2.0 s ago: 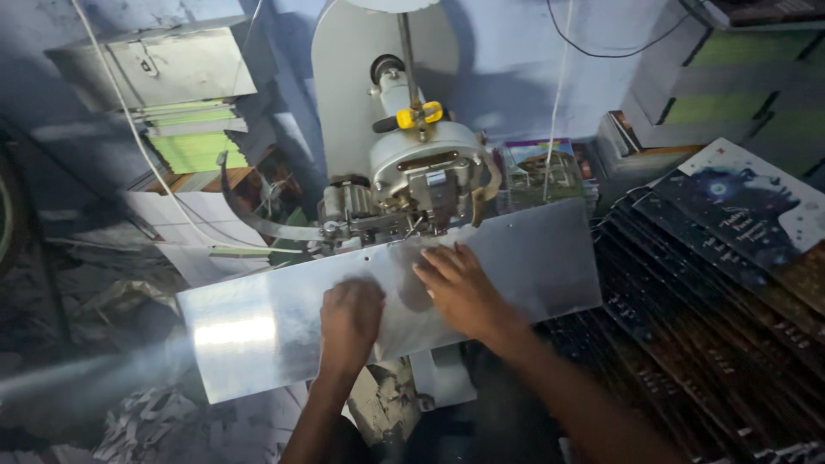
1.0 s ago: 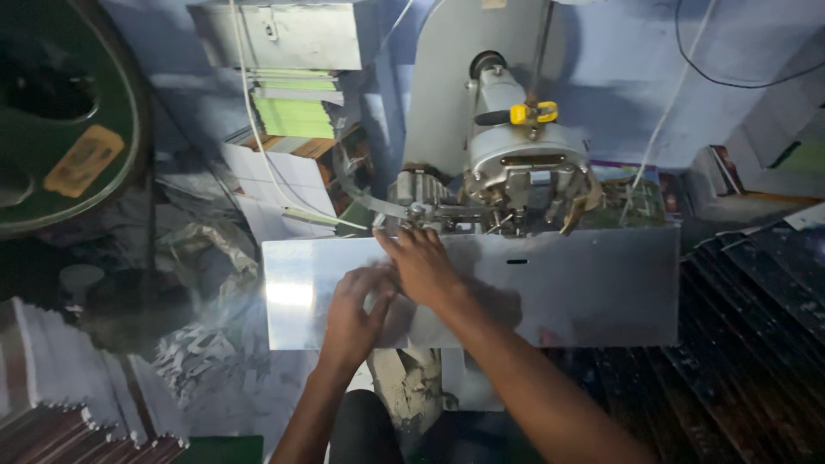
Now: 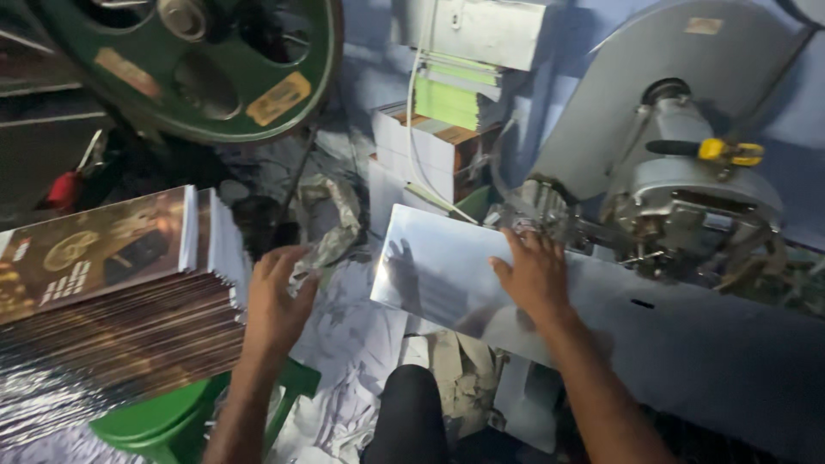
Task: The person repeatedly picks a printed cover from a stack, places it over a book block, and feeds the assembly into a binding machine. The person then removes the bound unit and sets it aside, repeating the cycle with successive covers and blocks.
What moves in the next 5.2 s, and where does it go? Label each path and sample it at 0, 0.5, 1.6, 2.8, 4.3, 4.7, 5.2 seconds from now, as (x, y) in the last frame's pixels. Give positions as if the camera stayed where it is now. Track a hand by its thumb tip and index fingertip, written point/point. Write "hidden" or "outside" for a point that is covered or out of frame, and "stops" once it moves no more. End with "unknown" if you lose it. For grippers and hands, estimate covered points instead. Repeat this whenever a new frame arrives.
blue and brown covered book block: (77, 251) (77, 251) outside (122, 254) (233, 260) (235, 262) (246, 266)
left hand: (316, 276)/(307, 250) (230, 281)/(206, 249) (150, 281)/(148, 264) (285, 289)/(277, 263) (350, 218)/(340, 197) (349, 222)/(333, 205) (361, 231)/(348, 212)
right hand: (491, 261)/(506, 228) (490, 265)/(504, 231) (488, 271)/(501, 232) (468, 263)/(481, 233) (416, 273)/(409, 251) (418, 278)/(415, 256) (425, 307)/(415, 304)

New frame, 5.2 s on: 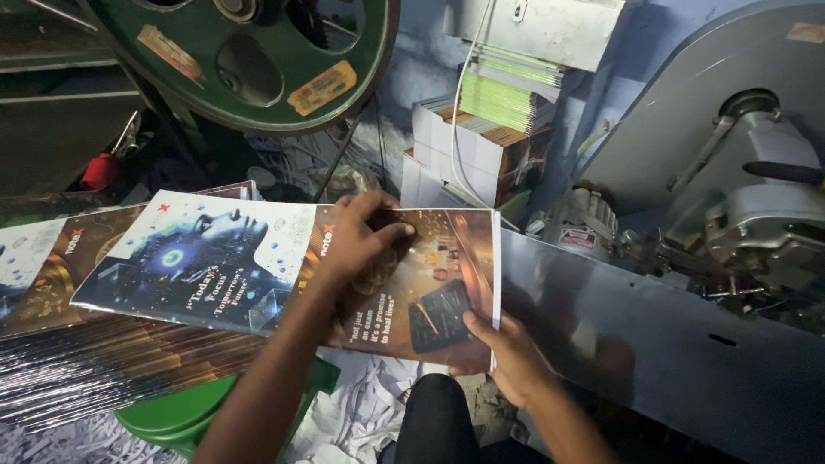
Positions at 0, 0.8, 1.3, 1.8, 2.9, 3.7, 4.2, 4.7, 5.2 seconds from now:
blue and brown covered book block: (299, 271) (383, 287) (399, 290) (407, 259) (409, 269) (381, 220) (389, 226) (427, 258) (452, 280)
left hand: (407, 232)/(393, 210) (364, 213)/(341, 202) (288, 184)/(275, 189) (185, 203)/(218, 187) (233, 154)/(223, 123) (186, 89)/(169, 57) (244, 101)/(240, 76) (316, 159)/(310, 146) (348, 187)/(348, 175)
right hand: (473, 319)/(459, 313) (566, 353)/(554, 345) (584, 361)/(563, 356) (605, 349)/(590, 344) (671, 364)/(647, 368) (587, 356)/(573, 344) (574, 302)/(567, 305) (596, 291)/(604, 289) (628, 305)/(631, 316)

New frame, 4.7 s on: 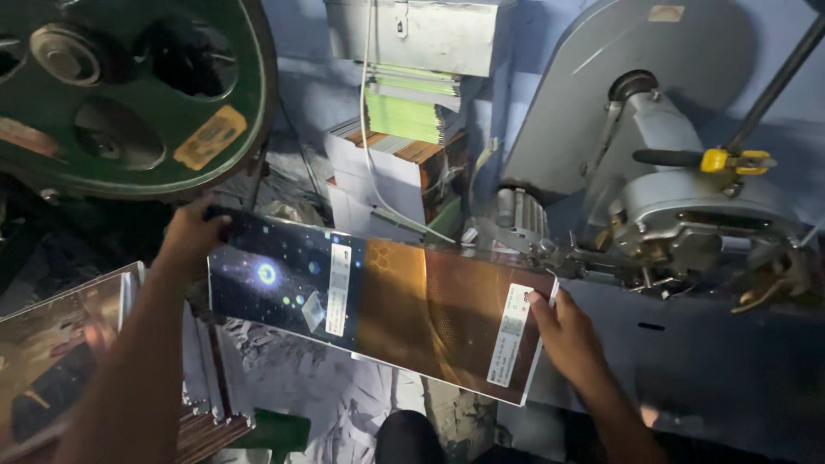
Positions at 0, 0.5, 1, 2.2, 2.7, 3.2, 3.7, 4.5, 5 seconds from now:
blue and brown covered book block: (363, 299) (395, 314) (436, 317) (475, 329) (479, 331) (519, 339) (544, 341) (574, 345) (606, 350)
left hand: (227, 219)/(218, 205) (271, 239)/(268, 226) (305, 244)/(307, 225) (338, 256)/(340, 236) (340, 258)/(337, 234) (375, 260)/(373, 240) (397, 264)/(393, 241) (421, 266)/(418, 244) (448, 273)/(445, 251)
right hand: (533, 297)/(543, 291) (566, 304)/(574, 311) (611, 307)/(621, 328) (667, 331)/(683, 298) (669, 329)/(684, 295) (725, 338)/(744, 306) (744, 337)/(767, 301) (662, 307)/(673, 286) (698, 314)/(715, 300)

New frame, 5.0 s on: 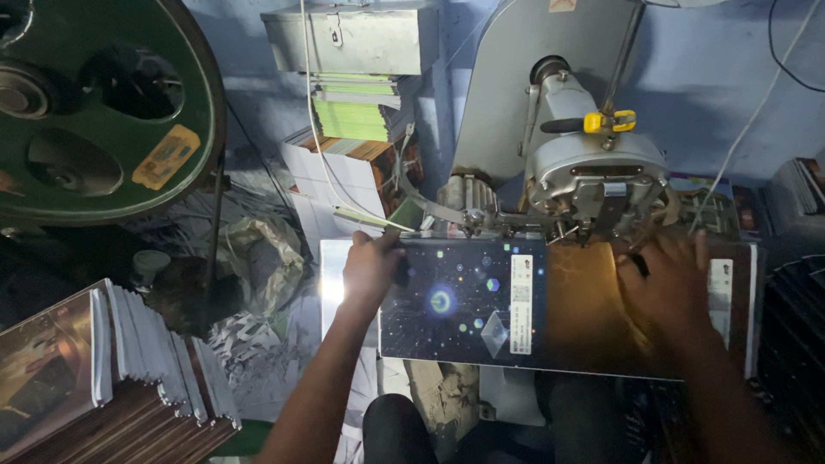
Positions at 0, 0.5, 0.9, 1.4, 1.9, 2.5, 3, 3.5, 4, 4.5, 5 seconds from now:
blue and brown covered book block: (547, 304) (558, 304) (586, 306) (611, 307) (618, 309) (664, 310) (688, 312) (690, 312) (710, 313) (745, 313) (757, 314)
left hand: (399, 253)/(395, 234) (406, 256)/(379, 230) (423, 265)/(418, 247) (442, 262)/(444, 251) (451, 268)/(452, 251) (483, 272)/(488, 254) (503, 276)/(508, 255) (503, 281)/(511, 253) (526, 292)/(538, 258) (541, 300)/(554, 267) (543, 301)/(555, 268)
right hand: (624, 262)/(639, 249) (615, 261)/(634, 237) (587, 264)/(602, 241) (612, 264)/(626, 238) (611, 265)/(630, 238) (599, 264)/(614, 238) (620, 264)/(636, 244) (619, 264)/(636, 243) (595, 266)/(607, 239) (618, 265)/(632, 238) (627, 269)/(642, 252)

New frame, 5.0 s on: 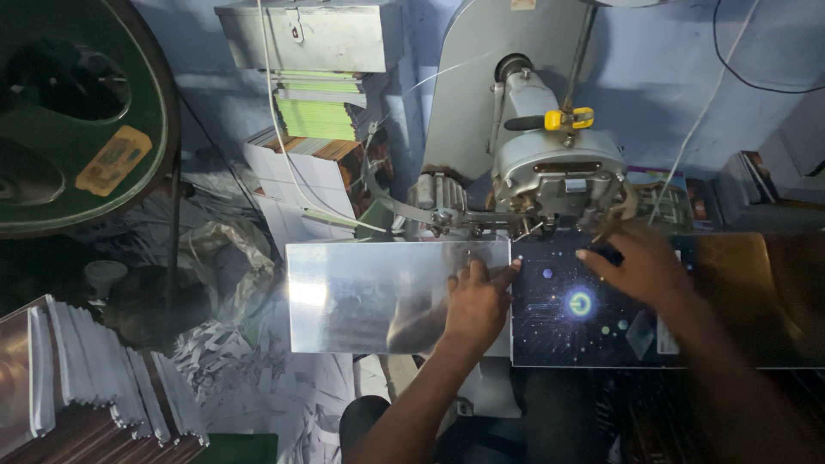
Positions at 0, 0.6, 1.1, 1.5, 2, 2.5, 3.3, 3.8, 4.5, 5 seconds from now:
blue and brown covered book block: (696, 299) (719, 298) (779, 306) outside outside outside outside outside outside hidden
left hand: (507, 296)/(518, 264) (508, 302)/(513, 261) (515, 307)/(509, 259) (512, 311)/(508, 260) (515, 311)/(506, 265) (519, 312)/(510, 265) (512, 313)/(508, 269) (463, 300)/(461, 296) (405, 295)/(402, 271) (327, 314)/(317, 287)
right hand: (585, 260)/(599, 244) (692, 283)/(678, 231) (774, 289)/(774, 253) outside outside outside (674, 299)/(676, 272) (528, 296)/(519, 268) (410, 272)/(394, 238) (375, 264)/(375, 234)

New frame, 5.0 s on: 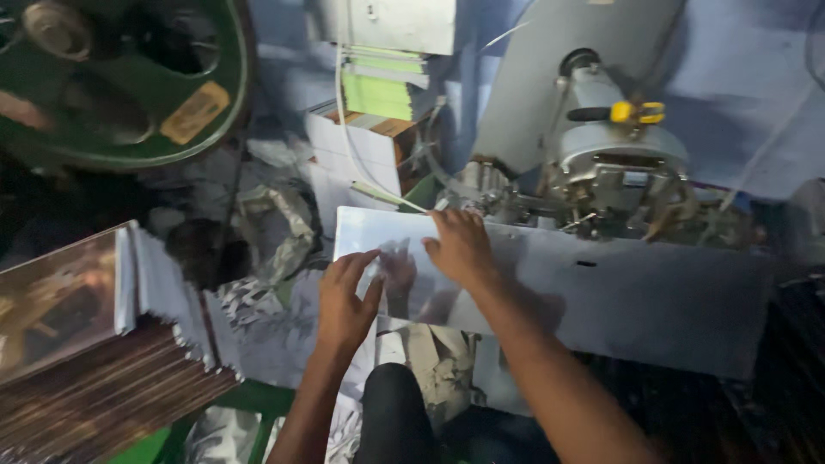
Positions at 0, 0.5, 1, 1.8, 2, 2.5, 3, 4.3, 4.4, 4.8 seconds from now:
blue and brown covered book block: (54, 307) (54, 307) (54, 307) outside outside outside outside (65, 339) (79, 337) (172, 314)
left hand: (381, 278)/(376, 252) (279, 303)/(266, 278) (145, 336)/(78, 295) (98, 359)/(81, 322) (84, 340)/(77, 320) (167, 340)/(158, 320) (244, 337)/(234, 323) (229, 267)/(209, 254) (238, 268)/(220, 253) (188, 261)/(167, 260)
right hand: (425, 242)/(430, 214) (420, 244)/(427, 216) (417, 247)/(423, 218) (414, 250)/(420, 221) (414, 250)/(420, 221) (331, 279)/(341, 258) (267, 301)/(260, 286) (323, 324)/(319, 317) (331, 323)/(325, 312) (405, 306)/(396, 304)

